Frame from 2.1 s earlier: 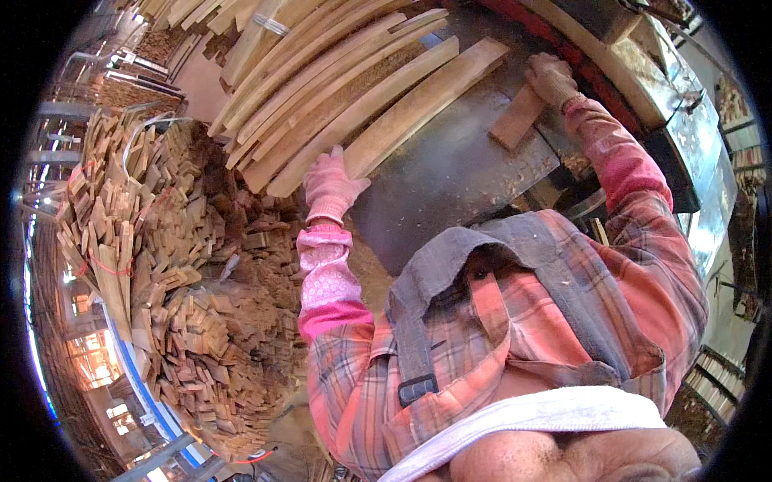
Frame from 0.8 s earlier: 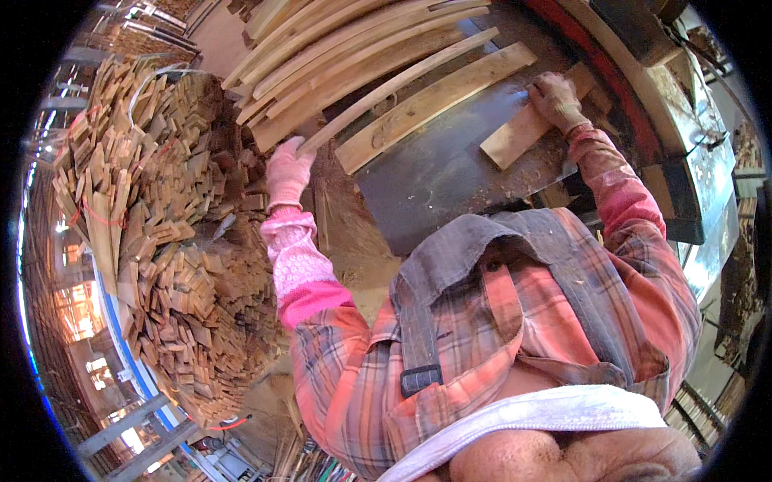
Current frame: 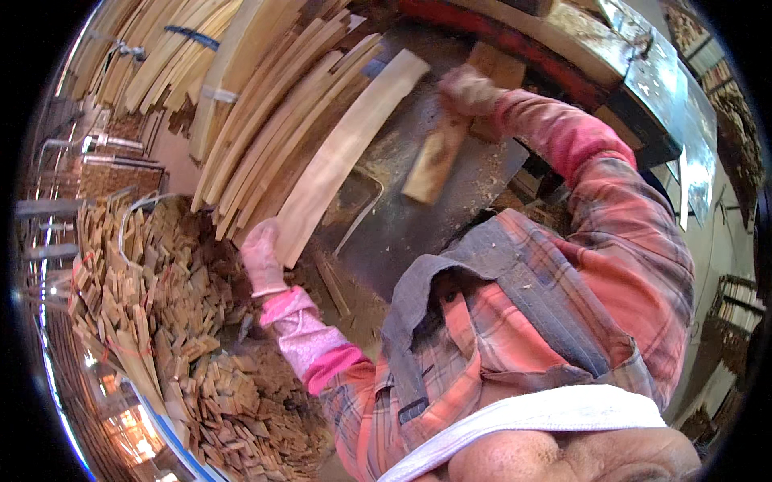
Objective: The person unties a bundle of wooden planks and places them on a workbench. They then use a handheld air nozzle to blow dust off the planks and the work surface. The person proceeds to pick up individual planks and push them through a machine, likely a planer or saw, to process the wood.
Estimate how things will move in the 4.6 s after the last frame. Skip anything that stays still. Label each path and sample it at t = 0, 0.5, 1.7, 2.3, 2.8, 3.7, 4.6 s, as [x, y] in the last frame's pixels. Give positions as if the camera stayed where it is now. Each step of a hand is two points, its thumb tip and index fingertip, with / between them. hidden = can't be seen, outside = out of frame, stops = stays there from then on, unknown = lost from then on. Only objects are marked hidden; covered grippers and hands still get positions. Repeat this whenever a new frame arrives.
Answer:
wooden plank: [446, 133] [494, 78] [494, 78] hidden hidden hidden hidden
wooden plank: [344, 151] [422, 127] [471, 114] [471, 114] hidden hidden hidden
wooden plank: hidden hidden [390, 140] [419, 141] [492, 79] [492, 79] hidden
wooden plank: hidden [335, 172] [335, 172] [335, 172] [423, 120] [488, 64] [488, 64]
wooden plank: hidden hidden [328, 147] [328, 147] [320, 154] [328, 165] [444, 112]
left hand: [271, 222]/[271, 216] [370, 188]/[373, 186] [347, 186]/[352, 187] [273, 230]/[259, 233] [370, 147]/[347, 134] [269, 246]/[267, 239] [349, 201]/[335, 205]
right hand: [444, 91]/[451, 86] [420, 107]/[418, 99] [452, 69]/[452, 61] [426, 116]/[429, 107] [414, 134]/[414, 128] [438, 117]/[443, 114] [419, 137]/[425, 128]

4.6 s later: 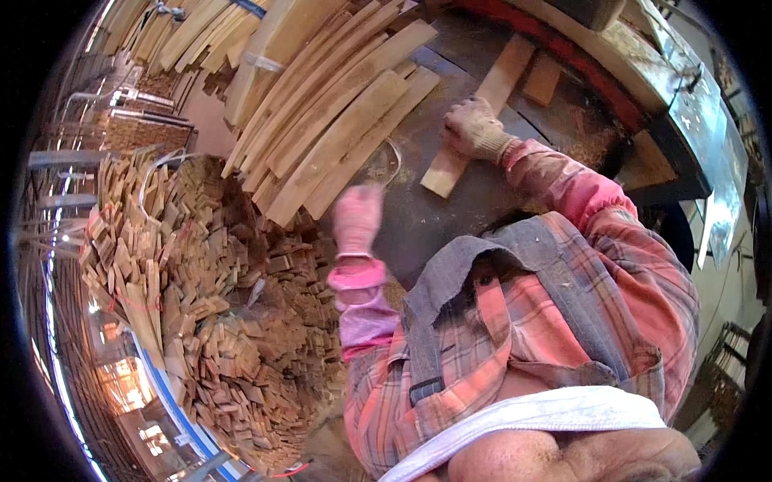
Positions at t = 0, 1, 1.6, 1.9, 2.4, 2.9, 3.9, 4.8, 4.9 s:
wooden plank: [338, 145] [423, 120] [506, 102] [525, 91] [538, 79] hidden hidden hidden hidden
wooden plank: [374, 139] [374, 139] [376, 134] [403, 112] [486, 99] [517, 101] [552, 76] hidden hidden
wooden plank: [340, 96] [340, 96] [340, 96] [340, 96] [340, 96] [352, 110] [453, 135] [535, 97] [535, 97]
wooden plank: hidden hidden hidden hidden [351, 130] [351, 130] [351, 130] [427, 131] [435, 127]
left hand: [374, 189]/[359, 192] [399, 172]/[403, 171] [336, 204]/[319, 190] [362, 172]/[370, 168] [280, 172]/[262, 180] [312, 200]/[296, 201] [402, 205]/[408, 190] [434, 193]/[413, 162] [440, 192]/[421, 166]
right hand: [449, 134]/[455, 126] [448, 104]/[441, 90] [487, 88]/[494, 84] [497, 80]/[499, 75] [470, 108]/[474, 104] [508, 70]/[517, 68] [434, 143]/[438, 133] [461, 101]/[457, 91] [453, 115]/[448, 102]

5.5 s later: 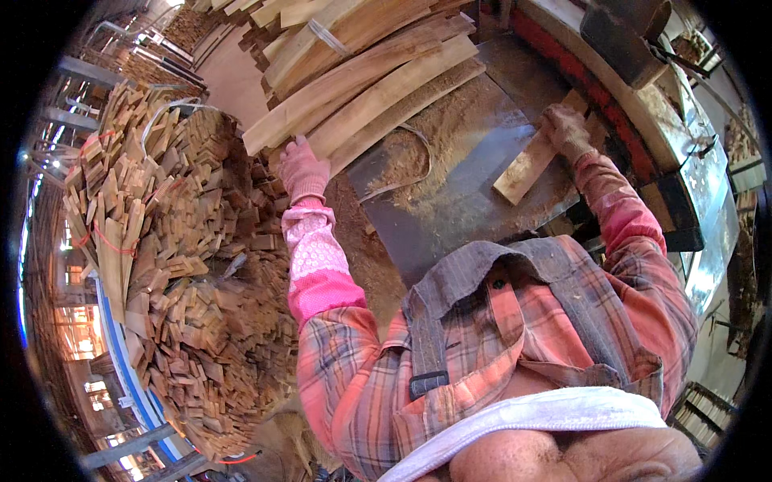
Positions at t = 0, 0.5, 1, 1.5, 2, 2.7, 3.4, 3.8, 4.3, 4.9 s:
wooden plank: [540, 149] [583, 130] [583, 130] [583, 130] hidden hidden hidden hidden hidden hidden
wooden plank: [386, 96] [480, 133] [537, 152] [573, 121] [573, 121] [573, 121] hidden hidden hidden hidden
wooden plank: [404, 111] [404, 111] [406, 110] [495, 140] [533, 144] [581, 121] [581, 121] hidden hidden hidden
wooden plank: [352, 78] [352, 78] [352, 78] [352, 78] [383, 73] [504, 131] [579, 98] [579, 98] [579, 98] hidden
wooden plank: hidden hidden hidden hidden hidden [416, 53] [502, 109] [532, 131] [580, 102] [580, 102]
wooden plank: hidden hidden hidden hidden hidden hidden [386, 81] [403, 74] [492, 124] [539, 144]
wooden plank: hidden hidden hidden hidden hidden hidden hidden hidden [361, 90] [374, 76]
left hand: [323, 161]/[298, 139] [437, 188]/[419, 178] [350, 172]/[329, 146] [450, 179]/[428, 158] [316, 129]/[297, 108] [361, 137]/[332, 106] [458, 155]/[435, 122] [350, 140]/[334, 115] [457, 166]/[441, 137] [318, 140]/[296, 115]
right hand: [545, 119]/[548, 115] [490, 127]/[486, 109] [534, 131]/[537, 129] [481, 139]/[483, 131] [533, 121]/[538, 119] [497, 128]/[494, 116] [480, 132]/[473, 112] [529, 122]/[528, 118] [479, 128]/[470, 112] [540, 121]/[540, 115]

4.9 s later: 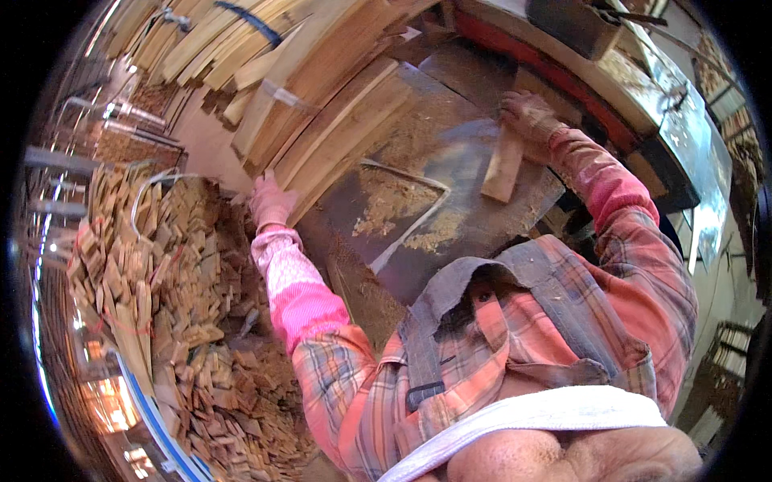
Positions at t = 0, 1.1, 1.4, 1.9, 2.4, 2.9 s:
pale binding strap: [446, 190] [446, 190] [446, 190] [421, 234] [477, 255] [620, 220]
wooden plank: [509, 145] [499, 124] [499, 124] [499, 124] [499, 124] hidden
wooden plank: [332, 118] [484, 157] [493, 149] [528, 114] stops
small stack of wooden planks: [350, 145] [350, 145] [338, 158] [368, 163] [395, 134] [458, 131]
left hand: [295, 193]/[268, 173] [258, 200]/[233, 215] [273, 220]/[265, 223] [329, 227]/[308, 238] [368, 190]/[353, 196] [378, 177]/[345, 166]
right hand: [506, 117]/[505, 110] [476, 143]/[477, 134] [483, 122]/[487, 115] [433, 209]/[433, 196] [479, 239]/[476, 237] [616, 220]/[613, 223]

